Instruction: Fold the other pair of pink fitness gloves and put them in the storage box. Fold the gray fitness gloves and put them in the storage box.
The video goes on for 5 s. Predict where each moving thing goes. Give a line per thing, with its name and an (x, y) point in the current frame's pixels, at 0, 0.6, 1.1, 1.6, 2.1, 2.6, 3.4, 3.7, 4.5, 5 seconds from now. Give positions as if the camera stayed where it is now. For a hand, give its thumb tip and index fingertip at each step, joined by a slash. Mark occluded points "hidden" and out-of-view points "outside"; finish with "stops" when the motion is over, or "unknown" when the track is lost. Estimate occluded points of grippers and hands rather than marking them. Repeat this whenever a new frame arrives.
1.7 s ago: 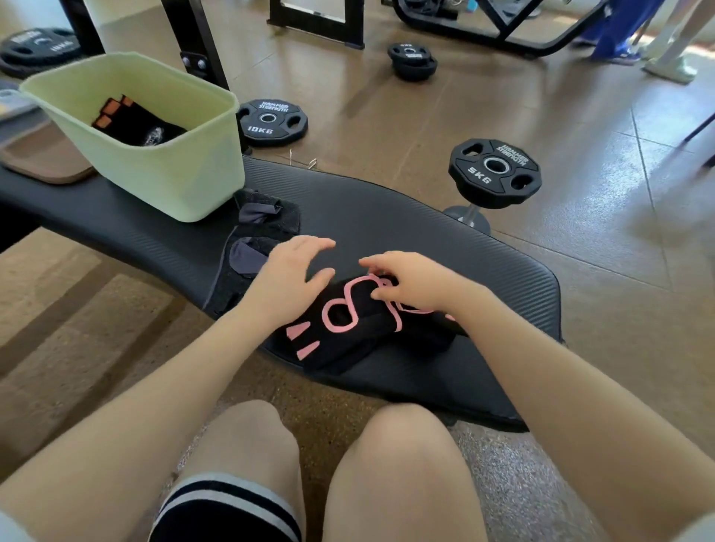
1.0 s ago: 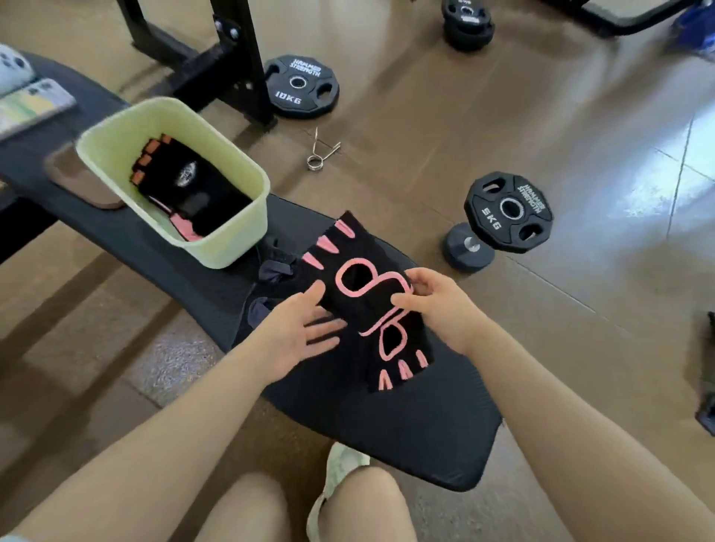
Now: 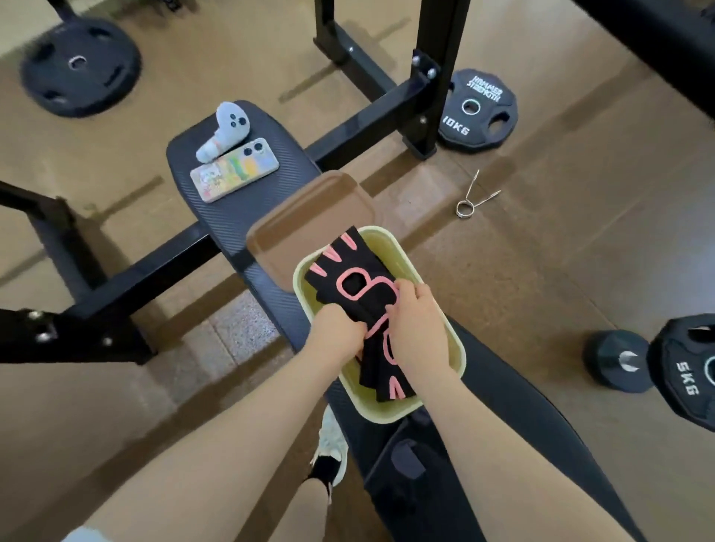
black and gray fitness gloves: (408, 469) (408, 469) (408, 469) (477, 497) (481, 505) outside (480, 532) (485, 523) (527, 509) (370, 320)
left hand: (356, 325)/(355, 334) (372, 344)/(390, 306) (419, 435)/(438, 409) (448, 533)/(461, 493) (462, 523)/(474, 493) (496, 521)/(497, 535) outside/(485, 490) (462, 504)/(470, 499) (427, 435)/(428, 414) (327, 285)/(328, 273)
right hand: (395, 305)/(393, 284) (426, 331)/(406, 323) (438, 447)/(431, 415) (494, 535)/(497, 494) (498, 527)/(509, 502) outside (476, 540)/(494, 502) (501, 526)/(502, 510) (542, 477)/(528, 462) (401, 320)/(406, 301)

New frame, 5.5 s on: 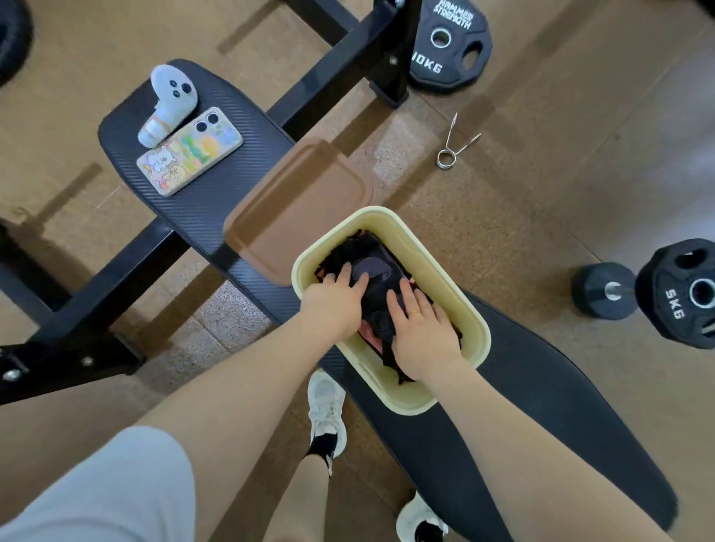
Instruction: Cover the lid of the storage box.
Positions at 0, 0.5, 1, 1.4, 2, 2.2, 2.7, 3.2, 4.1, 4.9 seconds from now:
black and gray fitness gloves: (382, 300) (368, 309) (368, 309) (368, 309) hidden hidden hidden hidden hidden hidden
brown storage box lid: (296, 208) (299, 210) (296, 214) (294, 132) (404, 303) (383, 306) (386, 318) (387, 304) (379, 311) (378, 307)
left hand: (351, 304)/(364, 266) (241, 248)/(228, 242) (225, 223)/(215, 229) (196, 59)/(183, 19) (379, 201)/(383, 166) (351, 220)/(350, 198) (360, 240)/(349, 216) (366, 199)/(361, 191) (315, 260)/(302, 253) (298, 305)/(291, 297)
right hand: (392, 330)/(391, 283) (300, 228)/(299, 234) (312, 201)/(308, 210) (445, 182)/(488, 167) (516, 337)/(547, 322) (482, 368)/(485, 349) (481, 325)/(487, 319) (476, 316)/(478, 315) (461, 347)/(463, 346) (418, 390)/(419, 392)

